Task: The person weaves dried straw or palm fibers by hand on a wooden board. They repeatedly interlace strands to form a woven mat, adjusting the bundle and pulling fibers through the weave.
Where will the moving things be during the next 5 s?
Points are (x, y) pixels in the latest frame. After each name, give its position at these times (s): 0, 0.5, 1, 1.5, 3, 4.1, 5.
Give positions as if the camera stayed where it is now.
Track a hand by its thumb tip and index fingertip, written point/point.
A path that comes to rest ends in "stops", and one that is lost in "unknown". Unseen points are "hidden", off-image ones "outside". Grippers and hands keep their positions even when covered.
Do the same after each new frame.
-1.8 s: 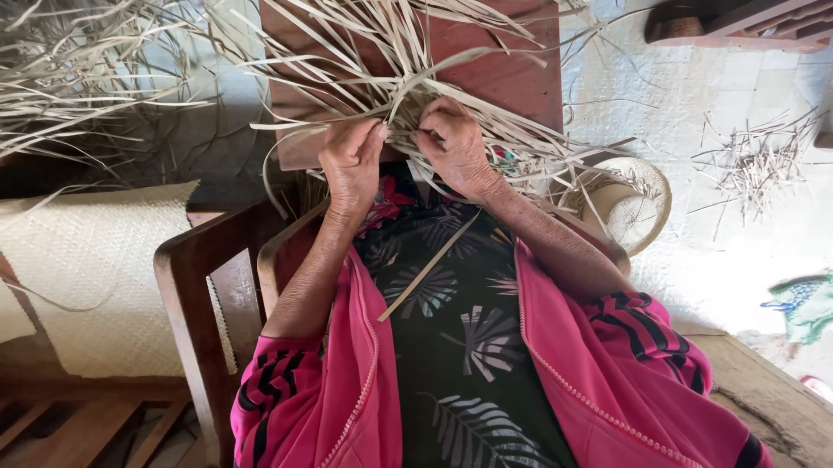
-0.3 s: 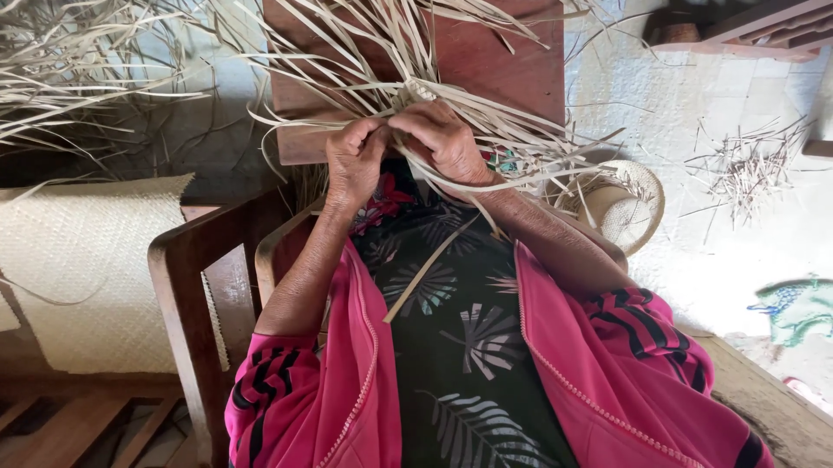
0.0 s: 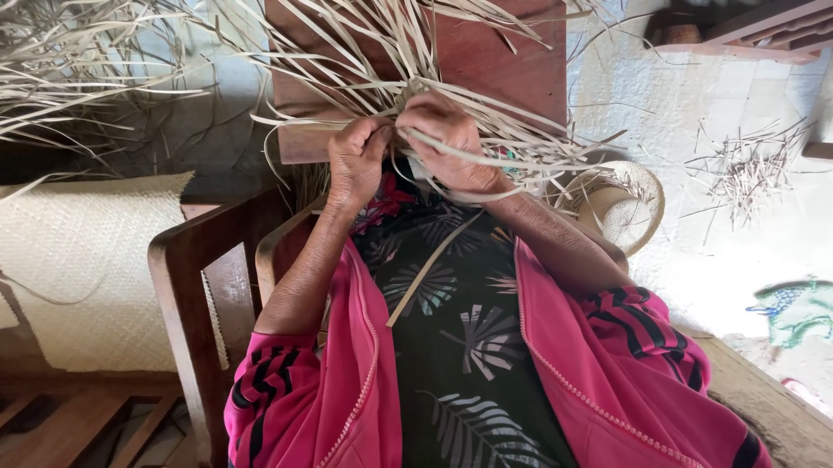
left hand: (389, 127)/(395, 123) (396, 129)/(393, 137) (396, 124)/(394, 128) (402, 125)/(394, 126) (386, 114)/(383, 116) (382, 138)/(378, 135) (387, 140)/(388, 131)
right hand: (400, 122)/(395, 125) (390, 104)/(387, 109) (414, 142)/(405, 134) (413, 142)/(400, 138) (404, 162)/(412, 159) (411, 158)/(412, 159) (415, 163)/(414, 160)

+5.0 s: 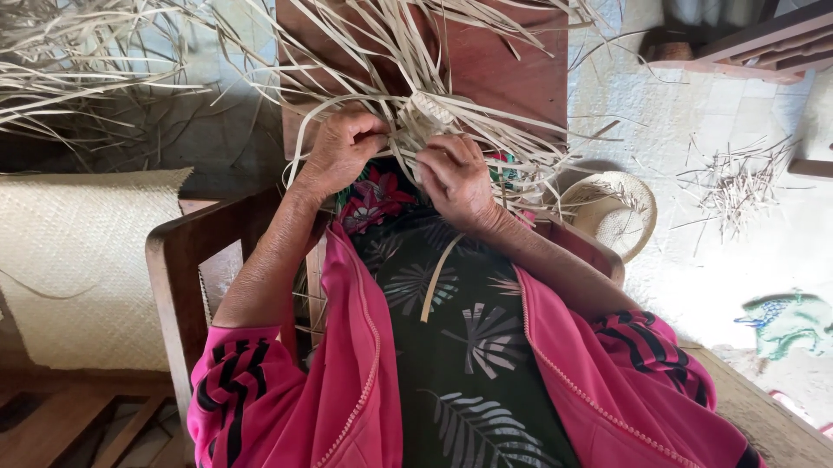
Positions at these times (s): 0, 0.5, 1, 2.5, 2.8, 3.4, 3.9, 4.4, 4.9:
left hand: (391, 140)/(393, 131) (397, 141)/(399, 133) (398, 141)/(396, 131) (393, 135)/(393, 136) (394, 139)/(394, 139) (403, 130)/(398, 135) (401, 134)/(395, 135) (402, 134)/(395, 140) (410, 139)/(395, 139)
right hand: (419, 162)/(418, 159) (404, 166)/(408, 162) (405, 168)/(408, 163) (400, 112)/(394, 111) (396, 115)/(393, 113) (397, 159)/(403, 155) (422, 146)/(432, 145) (413, 147)/(419, 151) (414, 132)/(414, 136)

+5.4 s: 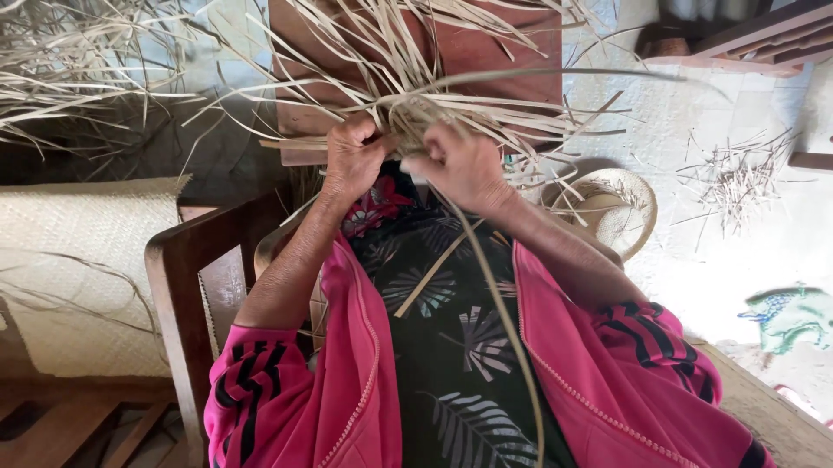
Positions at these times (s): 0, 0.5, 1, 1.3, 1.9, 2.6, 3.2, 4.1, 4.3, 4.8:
left hand: (400, 135)/(363, 151) (374, 86)/(376, 96) (341, 103)/(335, 129) (388, 133)/(378, 127) (394, 129)/(387, 130) (379, 130)/(373, 154) (396, 126)/(383, 127) (383, 105)/(362, 147) (398, 113)/(370, 140) (381, 133)/(370, 131)
right hand: (410, 150)/(430, 143) (416, 169)/(431, 169) (415, 171)/(427, 172) (412, 171)/(423, 169) (393, 98)/(388, 96) (361, 150)/(364, 141) (406, 102)/(403, 102) (407, 162)/(396, 158) stops

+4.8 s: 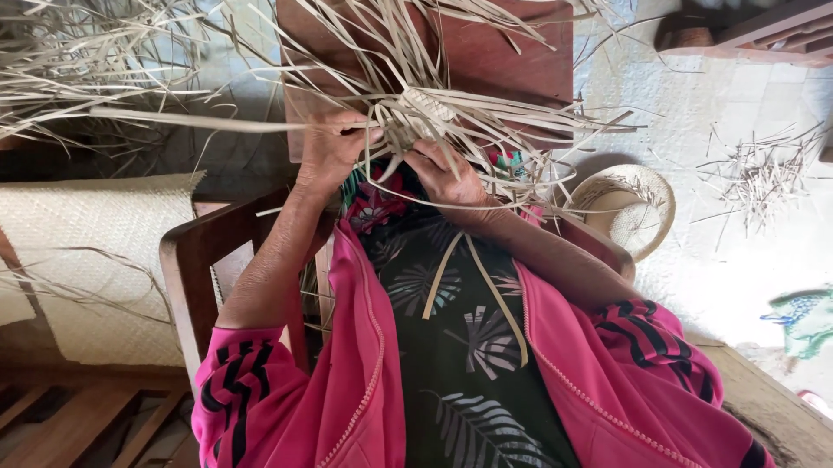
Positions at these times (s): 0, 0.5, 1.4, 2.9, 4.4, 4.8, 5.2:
left hand: (389, 131)/(378, 130) (396, 129)/(386, 140) (401, 133)/(397, 131) (402, 136)/(403, 131) (408, 136)/(397, 133) (405, 137)/(391, 127) (404, 137)/(395, 139)
right hand: (416, 159)/(401, 155) (393, 118)/(388, 106) (395, 124)/(397, 127) (411, 147)/(403, 149) (412, 133)/(394, 115) (407, 142)/(400, 133) (393, 160)/(393, 132)

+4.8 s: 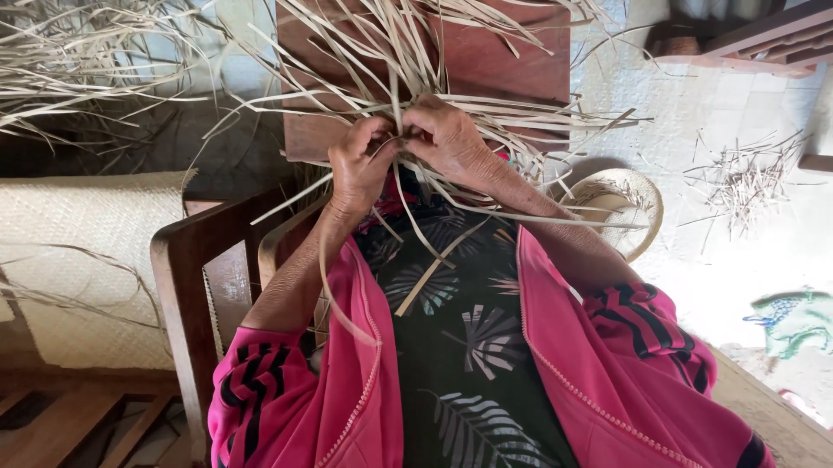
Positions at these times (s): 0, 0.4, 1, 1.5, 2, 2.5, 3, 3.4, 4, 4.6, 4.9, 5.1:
partly woven palm-fiber piece: (411, 124) (411, 129) (420, 131) (417, 130) (416, 131) (412, 133) (407, 141) (408, 141) (412, 135) stops
left hand: (404, 137)/(391, 127) (403, 137)/(394, 139) (364, 122)/(357, 147) (397, 147)/(386, 150) (394, 146)/(381, 143) (389, 142)/(382, 145) (392, 143)/(387, 148) (393, 144)/(394, 144) (396, 138)/(399, 144) (399, 136)/(404, 133) stops
right hand: (406, 143)/(400, 133) (393, 160)/(394, 132) (404, 176)/(424, 168) (403, 172)/(424, 168) (406, 172)/(423, 169) (417, 155)/(418, 150) (395, 132)/(398, 130) (395, 131)/(395, 129) (408, 149)/(395, 143) (410, 132)/(405, 136) (416, 127)/(408, 132) (410, 120)/(404, 129)

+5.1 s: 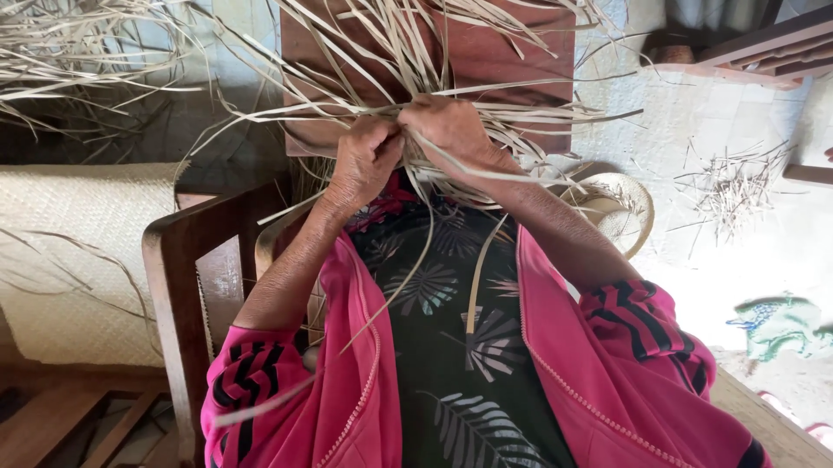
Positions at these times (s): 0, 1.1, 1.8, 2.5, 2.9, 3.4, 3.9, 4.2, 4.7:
partly woven palm-fiber piece: (414, 127) (420, 123) (419, 120) (431, 130) (432, 142) (424, 145) (424, 136) (424, 134) (438, 139)
left hand: (405, 135)/(403, 129) (411, 126)/(410, 122) (404, 124)/(406, 125) (405, 129)/(403, 127) (418, 142)/(407, 144) (411, 135)/(403, 140) (403, 123)/(402, 110) (413, 138)/(407, 132) (416, 134)/(407, 133)
right hand: (414, 118)/(408, 127) (429, 137)/(436, 134) (433, 127)/(422, 123) (409, 183)/(409, 180) (388, 202)/(363, 170) (400, 125)/(394, 108) (419, 157)/(418, 149) (423, 163)/(420, 161) (443, 175)/(445, 162)

